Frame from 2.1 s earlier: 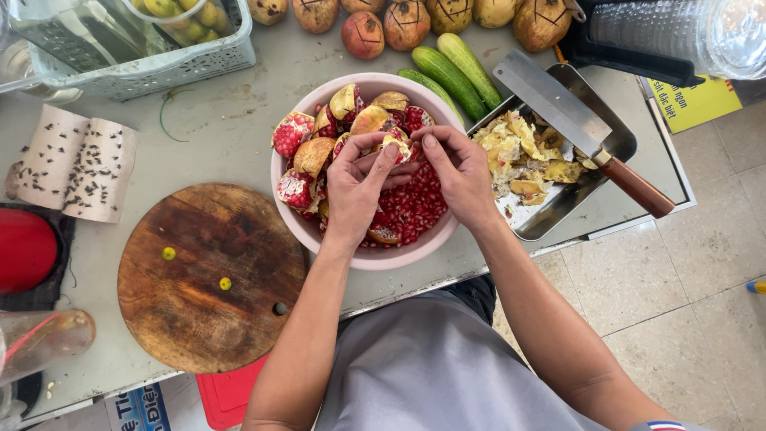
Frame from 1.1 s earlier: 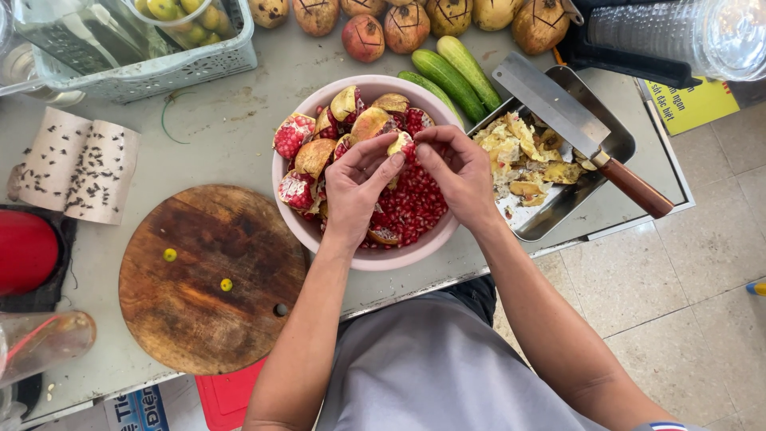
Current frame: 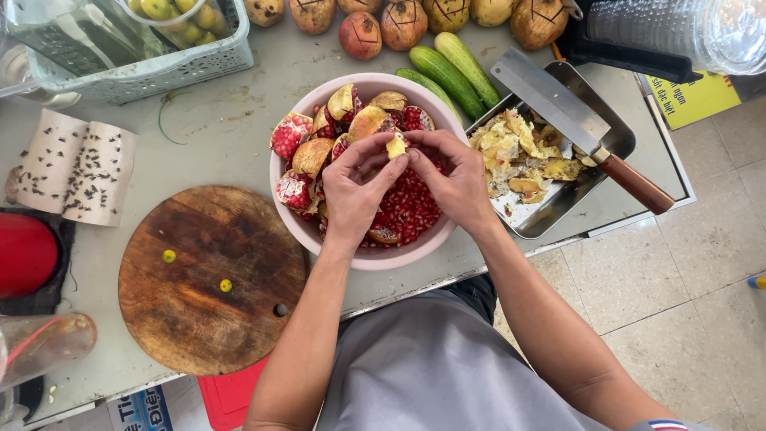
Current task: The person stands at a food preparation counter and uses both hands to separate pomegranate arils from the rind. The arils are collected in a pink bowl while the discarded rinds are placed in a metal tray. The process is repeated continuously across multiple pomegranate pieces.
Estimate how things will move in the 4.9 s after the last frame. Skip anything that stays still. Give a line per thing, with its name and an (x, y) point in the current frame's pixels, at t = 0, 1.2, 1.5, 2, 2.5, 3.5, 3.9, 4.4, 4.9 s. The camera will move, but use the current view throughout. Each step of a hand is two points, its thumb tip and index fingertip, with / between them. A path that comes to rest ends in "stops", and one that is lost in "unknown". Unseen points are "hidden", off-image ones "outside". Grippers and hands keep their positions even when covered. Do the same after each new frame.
left hand: (402, 162)/(392, 135) (398, 162)/(393, 141) (390, 156)/(390, 138) (378, 152)/(379, 134) (384, 153)/(385, 134) (383, 154)/(387, 130) (389, 157)/(403, 147) (396, 163)/(388, 139) (397, 163)/(392, 135)
right hand: (411, 153)/(408, 136) (416, 149)/(409, 138) (423, 145)/(412, 137) (416, 149)/(412, 145) (413, 155)/(409, 144) (491, 150)/(490, 132) (448, 150)/(444, 132) (418, 152)/(409, 138) (419, 147)/(406, 138)

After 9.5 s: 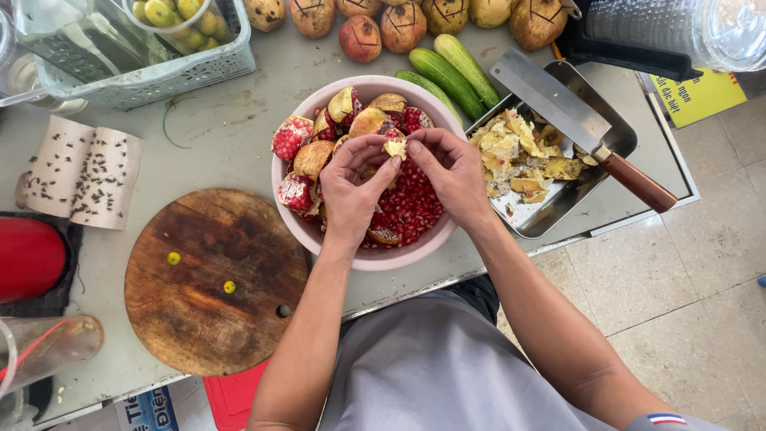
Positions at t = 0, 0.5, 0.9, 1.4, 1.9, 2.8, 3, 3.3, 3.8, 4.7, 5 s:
small pomegranate piece: (395, 147) (394, 144) (396, 145) (398, 147) (428, 136) hidden hidden hidden hidden hidden hidden
left hand: (397, 163)/(385, 138) (390, 157)/(382, 131) (391, 160)/(386, 133) (391, 159)/(390, 130) (419, 153)/(419, 120) (397, 156)/(400, 134) (398, 155)/(403, 134) (404, 155)/(410, 134) (398, 154)/(402, 133) (389, 149)/(394, 128) (388, 149)/(393, 130)
right hand: (414, 148)/(410, 143) (424, 140)/(411, 137) (411, 151)/(405, 144) (417, 153)/(406, 140) (441, 143)/(437, 127) (453, 162)/(444, 150) (448, 156)/(445, 149) (453, 158)/(452, 150) (449, 157)/(451, 149) (402, 231)/(408, 220) (414, 224)/(418, 213)

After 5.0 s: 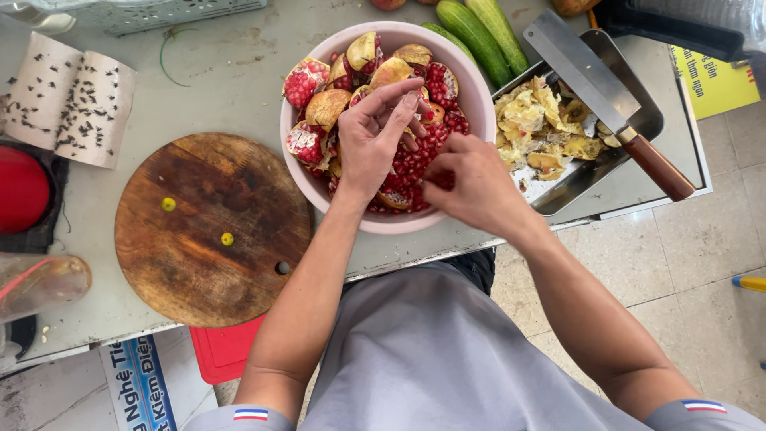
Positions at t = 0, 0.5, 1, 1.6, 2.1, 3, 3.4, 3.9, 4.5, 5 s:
pomegranate chunk with yellow rind: hidden hidden (421, 103) (413, 114) (417, 103) (428, 123) (430, 88) (433, 100) (435, 105) (437, 108)
left hand: (412, 102)/(419, 81) (410, 103)/(419, 83) (378, 93)/(393, 78) (359, 91)/(372, 76) (407, 82)/(411, 76) (406, 82)/(417, 117) (398, 97)/(411, 98) (417, 106)/(416, 99) (421, 117)/(419, 103) (420, 116)/(422, 106)
right hand: (428, 188)/(433, 177) (510, 146)/(516, 141) (538, 137)/(544, 120) (416, 134)/(421, 85) (425, 112)/(421, 89) (438, 90)/(428, 106) (457, 87)/(446, 81) (452, 98)/(439, 84) (454, 99)/(440, 98) (456, 97)/(443, 107)

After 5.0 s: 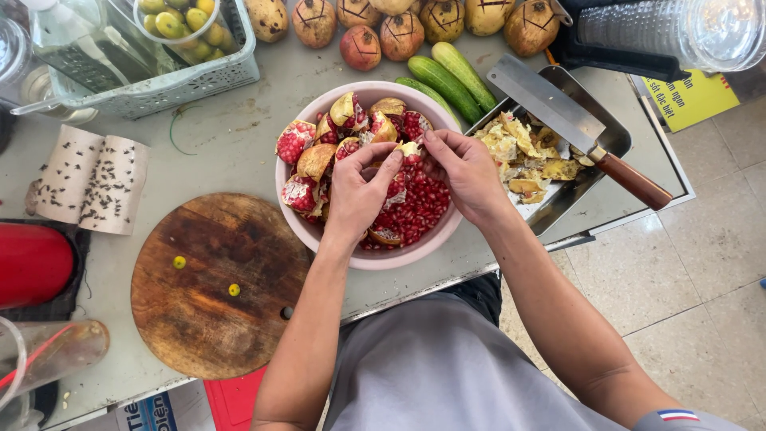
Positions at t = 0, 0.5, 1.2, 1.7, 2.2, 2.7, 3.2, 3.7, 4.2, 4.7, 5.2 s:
left hand: (398, 157)/(400, 147) (400, 155)/(394, 146) (403, 151)/(400, 139) (406, 150)/(397, 139) (388, 148)/(391, 142) (387, 150)/(391, 143) (390, 157)/(388, 145) (395, 163)/(389, 135) (394, 165)/(392, 134) (393, 164)/(393, 139) (398, 159)/(397, 147)
right hand: (430, 137)/(420, 146) (414, 148)/(409, 144) (424, 149)/(416, 136) (412, 155)/(412, 139) (415, 156)/(409, 141) (418, 153)/(412, 145) (420, 156)/(411, 141) (414, 159)/(409, 142) (412, 158)/(408, 145) (418, 153)/(412, 148) (414, 161)/(407, 146)

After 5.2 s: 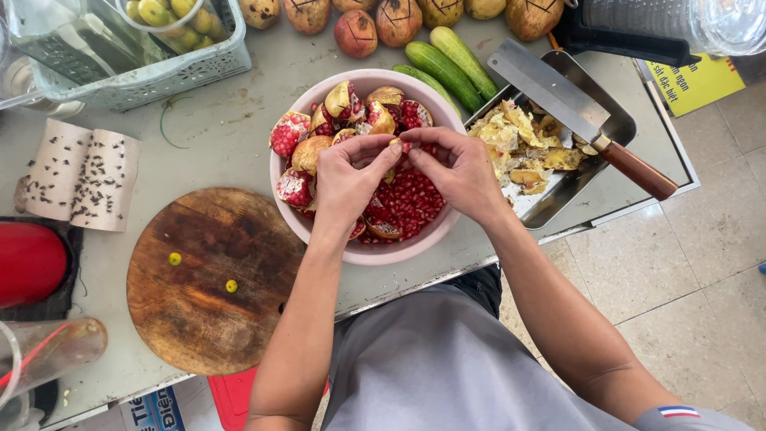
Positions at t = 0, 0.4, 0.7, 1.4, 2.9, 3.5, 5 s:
long yellow rind strip with red arils: hidden hidden hidden hidden (589, 111) (621, 116) (490, 111)
left hand: (396, 151)/(395, 139) (396, 155)/(401, 143) (401, 156)/(404, 139) (387, 142)/(390, 130) (529, 113)/(539, 94) (586, 111)/(566, 120) (467, 138)/(474, 124)
right hand: (412, 153)/(405, 137) (414, 147)/(411, 139) (416, 149)/(413, 138) (406, 156)/(408, 133) (606, 115)/(597, 115) (640, 122)/(633, 121) (511, 97)/(506, 99)

